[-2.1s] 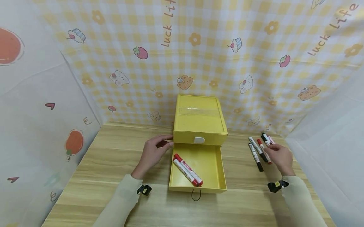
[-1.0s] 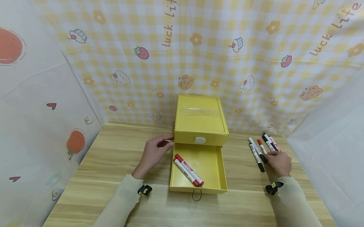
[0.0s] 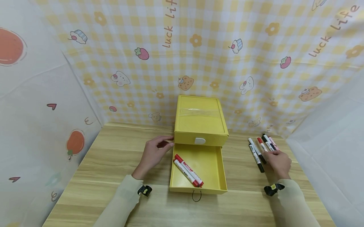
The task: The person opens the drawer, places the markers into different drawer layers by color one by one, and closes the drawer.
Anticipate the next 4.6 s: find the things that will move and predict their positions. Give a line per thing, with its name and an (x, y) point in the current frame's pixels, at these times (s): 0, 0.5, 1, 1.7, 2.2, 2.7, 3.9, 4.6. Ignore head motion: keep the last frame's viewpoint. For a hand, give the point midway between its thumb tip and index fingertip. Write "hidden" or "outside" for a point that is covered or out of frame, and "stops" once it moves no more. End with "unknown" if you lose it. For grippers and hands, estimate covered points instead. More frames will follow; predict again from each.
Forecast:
red-capped white marker: (265, 149) (261, 146) (259, 146) (252, 148) (246, 154) (231, 156) (202, 156) (195, 162)
right hand: (266, 155) (262, 152) (260, 148) (252, 149) (247, 156) (233, 158) (203, 159) (202, 170)

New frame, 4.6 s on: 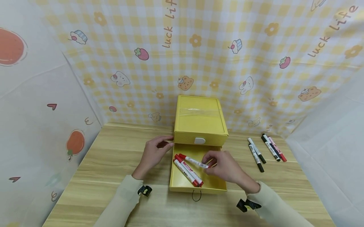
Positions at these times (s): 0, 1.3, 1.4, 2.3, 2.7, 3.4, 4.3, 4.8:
right hand: (202, 169) (236, 147) (241, 145) (269, 142) (276, 147) (282, 151) (280, 154) (281, 155)

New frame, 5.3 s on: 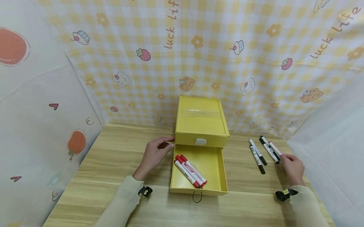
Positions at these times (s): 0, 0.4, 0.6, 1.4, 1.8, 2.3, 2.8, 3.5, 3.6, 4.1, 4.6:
red marker with red label: (278, 152) (274, 151) (269, 149) (256, 146) (254, 150) (248, 155) (231, 155) (214, 151) (213, 152) (204, 155) (196, 157)
right hand: (283, 156) (276, 154) (271, 153) (258, 151) (256, 154) (248, 158) (232, 158) (217, 155) (216, 156) (207, 157) (199, 160)

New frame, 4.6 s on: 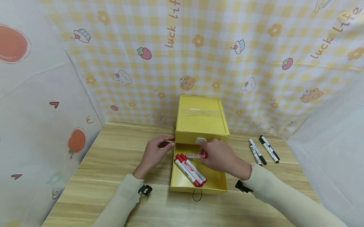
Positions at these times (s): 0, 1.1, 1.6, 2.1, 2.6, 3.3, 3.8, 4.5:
red marker with red label: (197, 156) (197, 165) stops
yellow drawer with black loop handle: (199, 170) (199, 170) (199, 170) (199, 170) (199, 169) (199, 167) (199, 162) (198, 156)
right hand: (200, 159) (196, 165) (203, 172) (202, 196) (198, 200) (200, 198) (196, 189) (197, 172)

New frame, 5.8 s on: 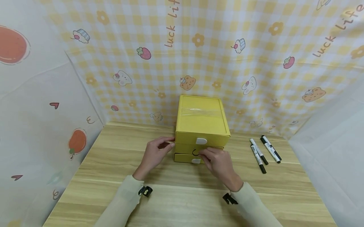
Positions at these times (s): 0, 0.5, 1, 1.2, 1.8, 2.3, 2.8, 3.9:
yellow drawer with white tab handle: (196, 158) (196, 158) (197, 158) (196, 158) (196, 163) (196, 168) (196, 172) (196, 179)
right hand: (198, 157) (201, 160) (199, 162) (199, 162) (199, 169) (199, 178) (198, 190) (201, 197)

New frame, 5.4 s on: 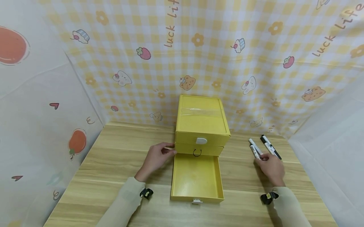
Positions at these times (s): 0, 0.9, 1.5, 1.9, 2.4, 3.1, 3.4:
black-capped white marker: (257, 156) (253, 155) (245, 158) (241, 164) (229, 167) (212, 166) (203, 168)
right hand: (257, 160) (254, 159) (246, 163) (243, 169) (233, 172) (215, 171) (207, 173)

